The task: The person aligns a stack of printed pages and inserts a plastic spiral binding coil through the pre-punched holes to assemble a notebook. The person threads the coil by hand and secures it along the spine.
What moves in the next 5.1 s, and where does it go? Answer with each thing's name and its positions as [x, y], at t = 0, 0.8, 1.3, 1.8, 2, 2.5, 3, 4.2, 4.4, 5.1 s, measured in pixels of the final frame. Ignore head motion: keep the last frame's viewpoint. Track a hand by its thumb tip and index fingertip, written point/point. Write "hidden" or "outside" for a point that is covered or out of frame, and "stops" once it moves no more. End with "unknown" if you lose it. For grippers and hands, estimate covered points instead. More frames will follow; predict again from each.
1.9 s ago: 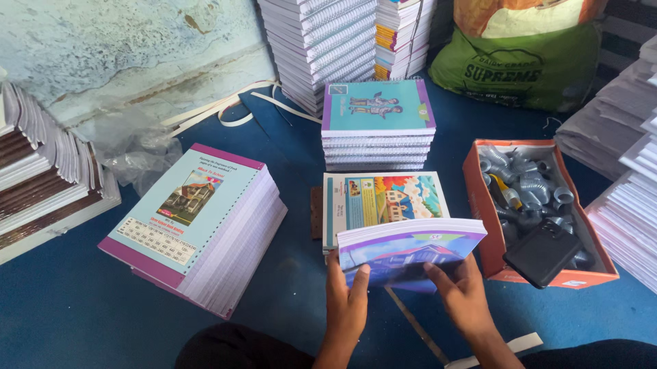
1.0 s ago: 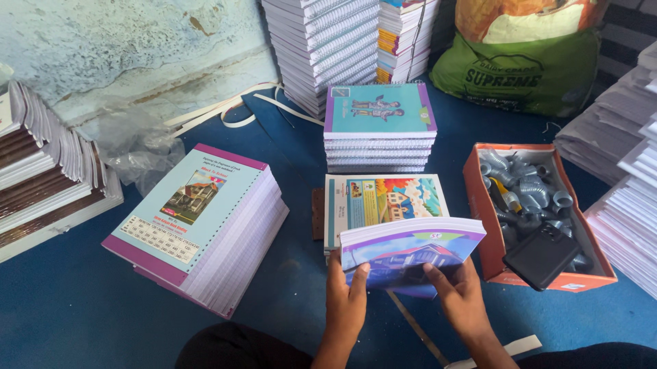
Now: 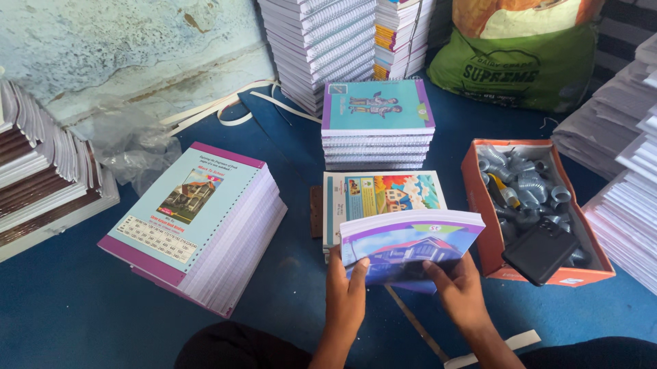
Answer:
punched page stack with purple house-picture cover: [408, 252] [387, 251] [371, 237] [368, 240] [364, 241] [382, 241] [409, 262] [402, 259] stops
left hand: [365, 260]/[352, 241] [349, 252]/[347, 236] [330, 248]/[327, 235] [328, 251]/[325, 242] [327, 252]/[326, 241] [317, 245]/[325, 235] [330, 255]/[336, 246] [341, 269]/[329, 248] [341, 269]/[334, 252] [350, 271]/[332, 247]
right hand: [428, 266]/[434, 246] [421, 261]/[421, 237] [451, 247]/[427, 253] [412, 280]/[411, 255] [410, 277]/[413, 245] [438, 258]/[438, 230] [474, 266]/[466, 235] [461, 262]/[454, 253] [458, 263]/[453, 251] [453, 270]/[450, 256]

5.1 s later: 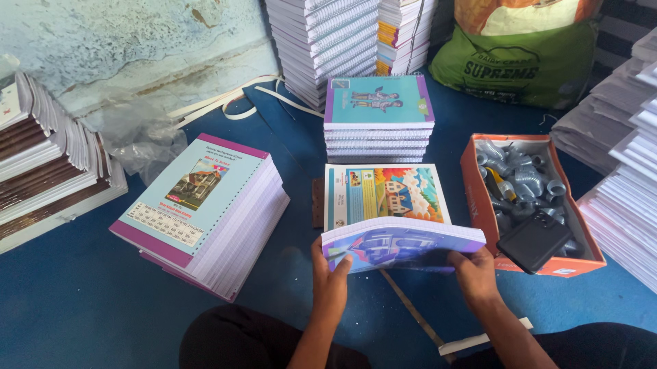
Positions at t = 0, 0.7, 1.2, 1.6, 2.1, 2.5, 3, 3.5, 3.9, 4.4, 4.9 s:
punched page stack with purple house-picture cover: [401, 247] [406, 246] [403, 246] [402, 244] [399, 231] [399, 204] [396, 196] [395, 200] [394, 199] [393, 198] [399, 195]
left hand: [350, 256]/[333, 234] [347, 253]/[342, 237] [349, 256]/[340, 238] [345, 256]/[339, 240] [344, 234]/[332, 212] [344, 200]/[337, 186] [345, 189]/[338, 179] [341, 194]/[332, 185] [347, 196]/[334, 176] [352, 188]/[340, 173] [384, 190]/[381, 176]
right hand: [452, 259]/[449, 245] [460, 250]/[456, 236] [455, 256]/[450, 240] [447, 255]/[448, 243] [455, 233]/[466, 200] [453, 201]/[468, 177] [445, 190]/[456, 174] [437, 193]/[458, 168] [437, 193]/[438, 185] [441, 186]/[440, 184] [502, 179]/[508, 173]

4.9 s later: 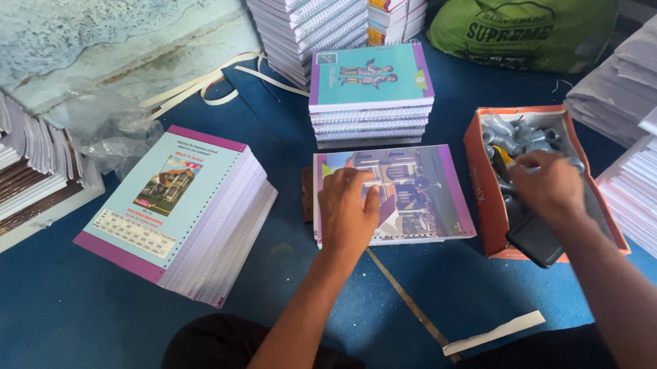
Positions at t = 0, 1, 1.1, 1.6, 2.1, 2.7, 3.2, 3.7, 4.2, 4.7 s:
clear plastic spiral binding coil: hidden [556, 157] [525, 194] [393, 290] [387, 296] [389, 286] [390, 290] [376, 268] [352, 261] [391, 281]
left hand: [376, 190]/[371, 175] [382, 218]/[380, 201] [369, 246]/[369, 227] [397, 308]/[390, 275] [404, 307]/[395, 284] [386, 299]/[382, 284] [370, 293]/[383, 300] [339, 273]/[332, 278] [304, 267]/[298, 269] [376, 292]/[384, 292]
right hand: [509, 167]/[516, 159] [570, 175]/[577, 168] [542, 202]/[550, 189] [417, 308]/[409, 293] [415, 301]/[404, 293] [444, 278]/[422, 279] [452, 266]/[449, 275] [496, 252]/[500, 262] [532, 245]/[532, 253] [459, 258]/[452, 266]

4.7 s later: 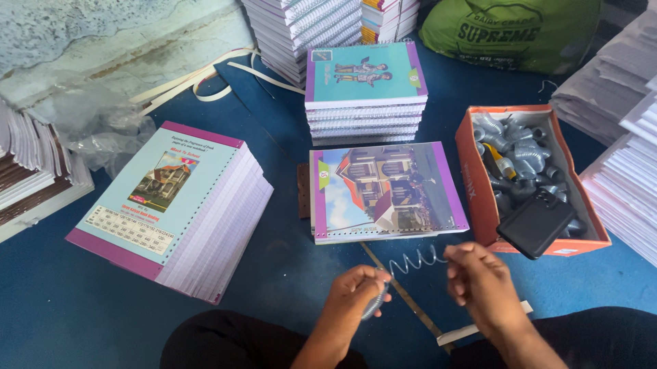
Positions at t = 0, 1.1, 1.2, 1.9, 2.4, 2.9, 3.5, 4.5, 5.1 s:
clear plastic spiral binding coil: [392, 274] [399, 287] [396, 283] [410, 274] [403, 260] [388, 249] [407, 266] [405, 282] [429, 273]
left hand: [379, 284]/[386, 284] [409, 300]/[393, 273] [406, 297]/[388, 267] [374, 289]/[381, 292] [356, 275]/[349, 272] [295, 252]/[285, 254] [381, 281]/[387, 282] [412, 303]/[403, 281] [390, 295]/[389, 293]
right hand: [457, 251]/[451, 258] [413, 287]/[414, 278] [422, 278]/[423, 274] [470, 252]/[459, 257] [474, 248]/[464, 256] [492, 244]/[495, 251] [436, 265]/[430, 264] [414, 285]/[417, 277] [462, 254]/[459, 261]

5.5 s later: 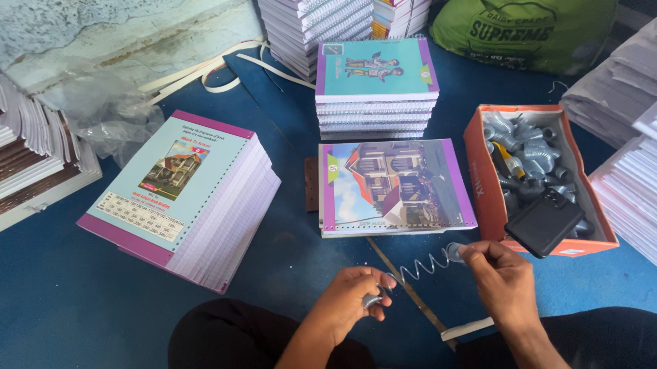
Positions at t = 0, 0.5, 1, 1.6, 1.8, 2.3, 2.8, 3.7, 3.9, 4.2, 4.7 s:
clear plastic spiral binding coil: [427, 263] [418, 250] [420, 245] [421, 258] [426, 263] [415, 268] [418, 267] [437, 253] [443, 249] [449, 248] [426, 254]
left hand: [377, 287]/[388, 285] [336, 262]/[327, 256] [295, 245]/[282, 245] [395, 274]/[402, 275] [401, 275]/[409, 277] [410, 287]/[409, 274] [406, 276]/[395, 265] [346, 264]/[339, 255] [331, 256]/[322, 250] [306, 251]/[296, 246] [385, 274]/[388, 269]
right hand: [467, 251]/[462, 256] [478, 245]/[480, 254] [495, 244]/[496, 251] [440, 258]/[439, 259] [432, 269]/[434, 255] [412, 283]/[411, 269] [432, 266]/[434, 267] [478, 242]/[472, 249] [493, 237]/[488, 247] [500, 238]/[500, 246] [448, 255]/[448, 259]

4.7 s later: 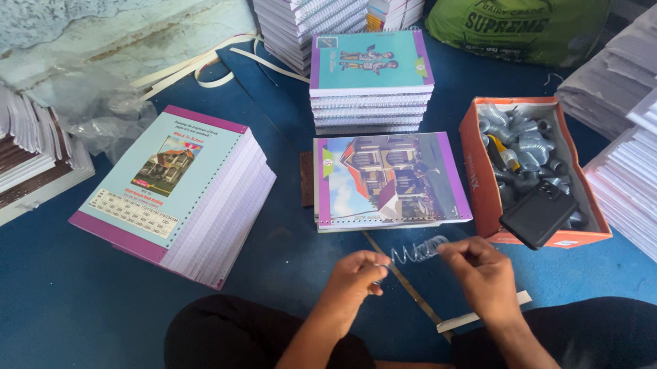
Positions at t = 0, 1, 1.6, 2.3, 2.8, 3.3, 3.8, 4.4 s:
clear plastic spiral binding coil: [423, 250] [426, 253] [429, 255] [429, 253] [434, 243] [433, 243] [422, 244] [407, 262]
left hand: [383, 269]/[386, 265] [410, 279]/[385, 262] [410, 281]/[410, 277] [381, 254]/[388, 261] [260, 221]/[261, 236] [206, 237]/[208, 251] [321, 235]/[327, 239] [403, 279]/[398, 251]
right hand: [445, 251]/[445, 255] [413, 274]/[416, 271] [436, 260]/[433, 261] [454, 248]/[451, 259] [485, 232]/[486, 245] [507, 232]/[510, 241] [447, 249]/[445, 255] [414, 272]/[405, 269]

